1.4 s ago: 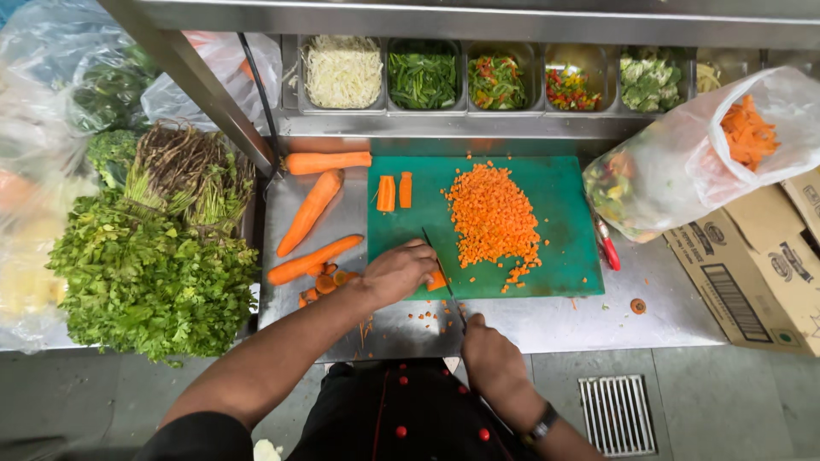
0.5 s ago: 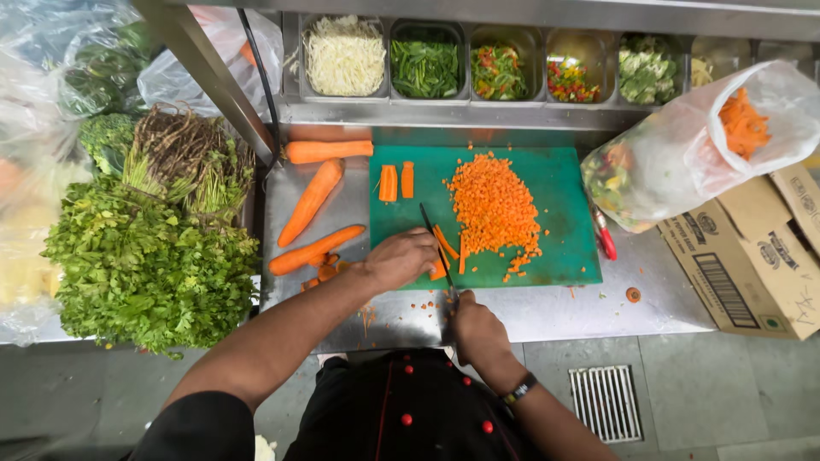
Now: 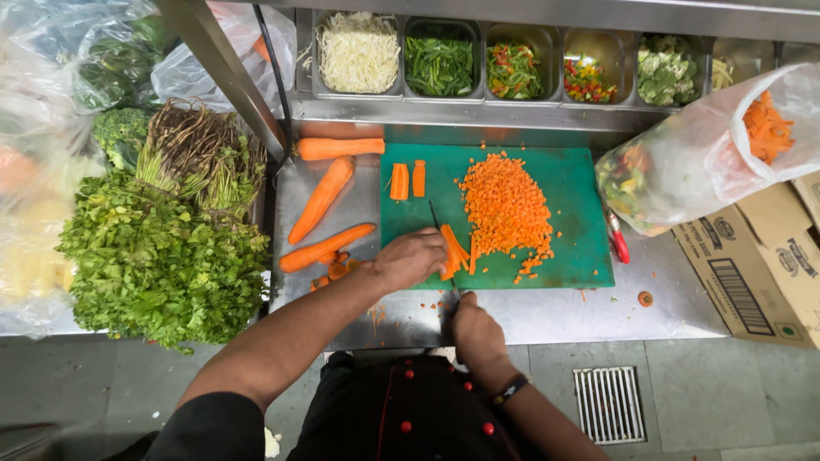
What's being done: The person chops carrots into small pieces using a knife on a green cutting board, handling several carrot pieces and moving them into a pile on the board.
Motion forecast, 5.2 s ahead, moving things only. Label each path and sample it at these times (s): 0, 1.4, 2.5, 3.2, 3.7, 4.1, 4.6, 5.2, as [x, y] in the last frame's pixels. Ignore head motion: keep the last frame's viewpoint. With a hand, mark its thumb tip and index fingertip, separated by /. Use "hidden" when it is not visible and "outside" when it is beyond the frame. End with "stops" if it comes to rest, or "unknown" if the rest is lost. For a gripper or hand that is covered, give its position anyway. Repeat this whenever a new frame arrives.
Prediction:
black-handled kitchen knife: [447, 259] [450, 266] [456, 249] [530, 282] [493, 288] [473, 277] [465, 273] [462, 268]
carrot slab bundle: [447, 256] [449, 252] [443, 250] [450, 258] [445, 241] [436, 248] stops
left hand: [441, 269]/[441, 266] [438, 270]/[441, 265] [436, 244]/[425, 227] [463, 294]/[479, 263] [464, 253]/[450, 221] [445, 271]/[435, 216] [433, 278]/[411, 216] [428, 265]/[423, 254]
right hand: [462, 329]/[469, 307] [466, 359]/[473, 314] [471, 333]/[463, 320] [525, 372]/[516, 356] [506, 376]/[493, 359] [481, 354]/[472, 339] stops

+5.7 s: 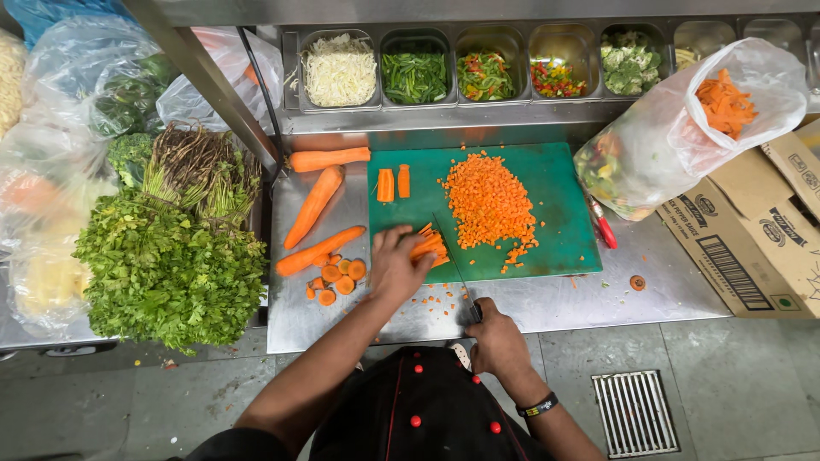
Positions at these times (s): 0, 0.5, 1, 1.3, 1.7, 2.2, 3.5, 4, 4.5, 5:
black-handled kitchen knife: [457, 269] [462, 265] [454, 265] [450, 264] [456, 279] [453, 277] [451, 278] [440, 266] [446, 278] [430, 259]
carrot slab bundle: [427, 247] [430, 250] [428, 253] [429, 256] [433, 259] [431, 260] [430, 265] [428, 267] stops
left hand: [431, 256]/[422, 238] [441, 254]/[420, 224] [443, 275]/[422, 222] [439, 278]/[434, 232] [435, 272]/[430, 259] [436, 274]/[430, 259] [433, 281]/[431, 266] stops
right hand: [481, 350]/[469, 334] [478, 345]/[470, 334] [476, 348]/[466, 337] [473, 348]/[474, 309] [495, 374]/[488, 325] [478, 340]/[474, 303] [481, 368]/[481, 321] [476, 355]/[477, 317] [476, 363]/[475, 320] [452, 321]/[458, 306]

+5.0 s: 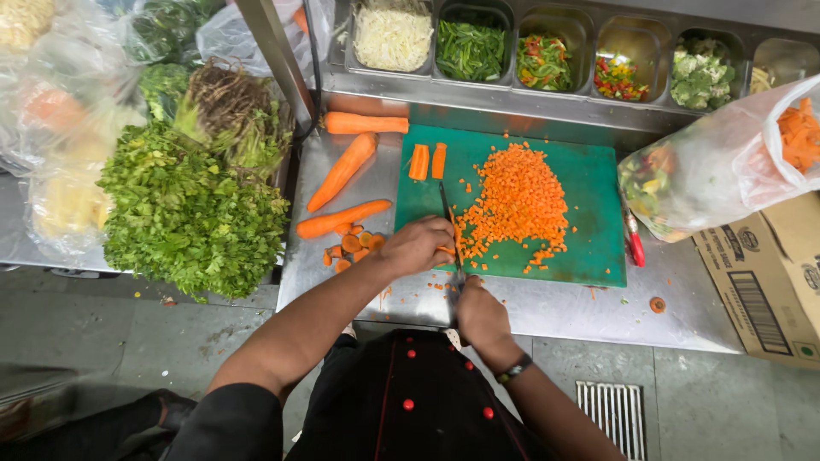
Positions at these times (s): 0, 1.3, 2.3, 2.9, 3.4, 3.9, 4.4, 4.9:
black-handled kitchen knife: [454, 241] [450, 240] [462, 262] [448, 240] [446, 241] [464, 227] [518, 177] [579, 210]
left hand: [450, 262]/[450, 251] [445, 265]/[448, 251] [444, 263]/[440, 253] [442, 268]/[443, 254] [444, 261]/[444, 257] [443, 255]/[442, 243] [513, 261]/[475, 193] [447, 164]/[449, 134]
right hand: [465, 307]/[474, 293] [463, 311]/[469, 289] [481, 350]/[484, 308] [466, 322]/[465, 296] [461, 311]/[470, 290] [466, 300]/[469, 284] [518, 267]/[515, 258] [556, 294]/[549, 282]

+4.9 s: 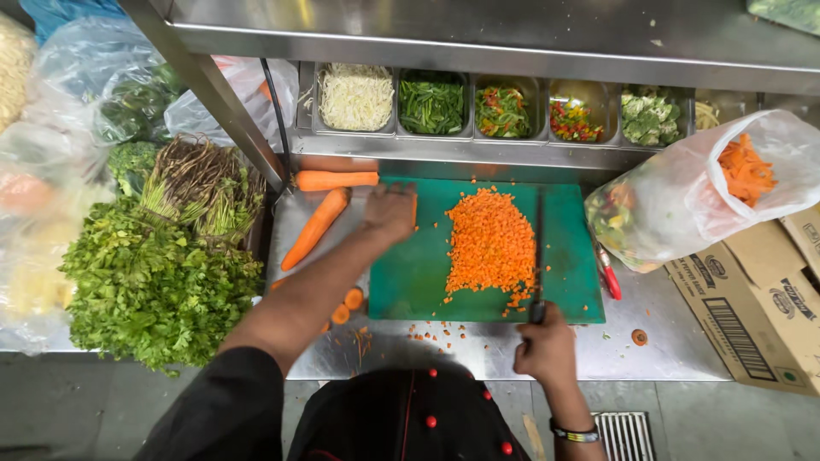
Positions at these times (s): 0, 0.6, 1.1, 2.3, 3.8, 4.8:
black-handled kitchen knife: [538, 256] [476, 289] [425, 297] [420, 289] [436, 321] [424, 315]
stacked carrot slabs: [385, 232] [389, 252] [415, 300] [417, 305] [432, 291] [432, 291]
narrow carrot slab: [414, 209] [414, 209] [414, 209] [414, 209] [388, 251] [415, 307]
left hand: [409, 219]/[409, 189] [387, 263]/[395, 246] [410, 312]/[413, 295] [409, 321]/[408, 309] [389, 264]/[391, 245] [401, 302]/[403, 301]
right hand: [525, 342]/[517, 329] [501, 367]/[486, 356] [447, 377]/[451, 335] [443, 377]/[446, 338] [460, 407]/[451, 396] [451, 387]/[452, 353]

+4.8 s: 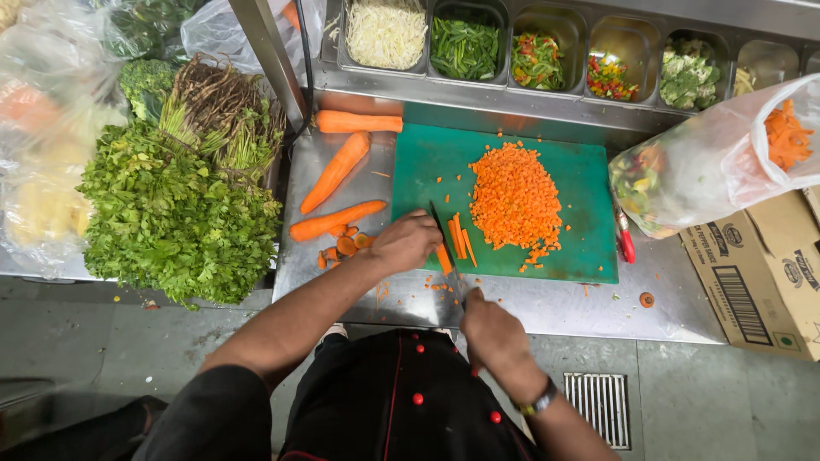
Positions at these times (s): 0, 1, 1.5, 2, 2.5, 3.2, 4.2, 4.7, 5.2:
black-handled kitchen knife: [452, 262] [484, 257] [467, 260] [472, 242] [461, 248] [450, 240] [446, 251] [439, 233] [434, 231]
stacked carrot slabs: [459, 238] [454, 238] [446, 238] [447, 244] [448, 243] [447, 246] [435, 244] stops
left hand: [432, 247]/[434, 247] [440, 248]/[458, 237] [440, 259]/[438, 222] [441, 262]/[444, 240] [440, 260]/[442, 249] [442, 263]/[443, 253] [429, 255]/[430, 248] [432, 262]/[433, 247] [430, 257]/[425, 256]
right hand: [476, 332]/[479, 300] [491, 343]/[484, 332] [477, 349]/[469, 336] [475, 330]/[481, 300] [477, 334]/[487, 299] [467, 322]/[472, 284] [459, 318]/[466, 287] [459, 318]/[456, 291] [450, 304]/[454, 285]

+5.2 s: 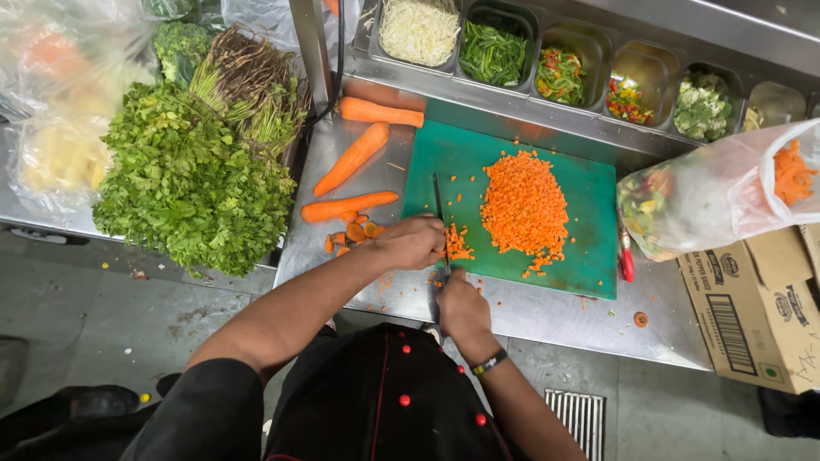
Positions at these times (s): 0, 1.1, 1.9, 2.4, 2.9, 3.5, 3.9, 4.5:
black-handled kitchen knife: [442, 232] [439, 248] [433, 233] [478, 218] [587, 260] [603, 274] [597, 278] [556, 231]
pile of diced carrot: [524, 206] [524, 206] [524, 206] [524, 206] [529, 198] [546, 189] [535, 189] [536, 194]
left hand: [437, 256]/[432, 254] [427, 254]/[427, 251] [425, 251]/[425, 250] [458, 282]/[432, 209] [555, 263]/[530, 194] [563, 186]/[555, 166] [527, 164]/[493, 130] [357, 171]/[347, 145]
right hand: [450, 304]/[457, 286] [446, 319]/[452, 287] [438, 308]/[439, 283] [482, 289]/[486, 271] [551, 328]/[546, 318] [550, 330]/[552, 319] [544, 335]/[547, 322] [520, 313]/[518, 297]

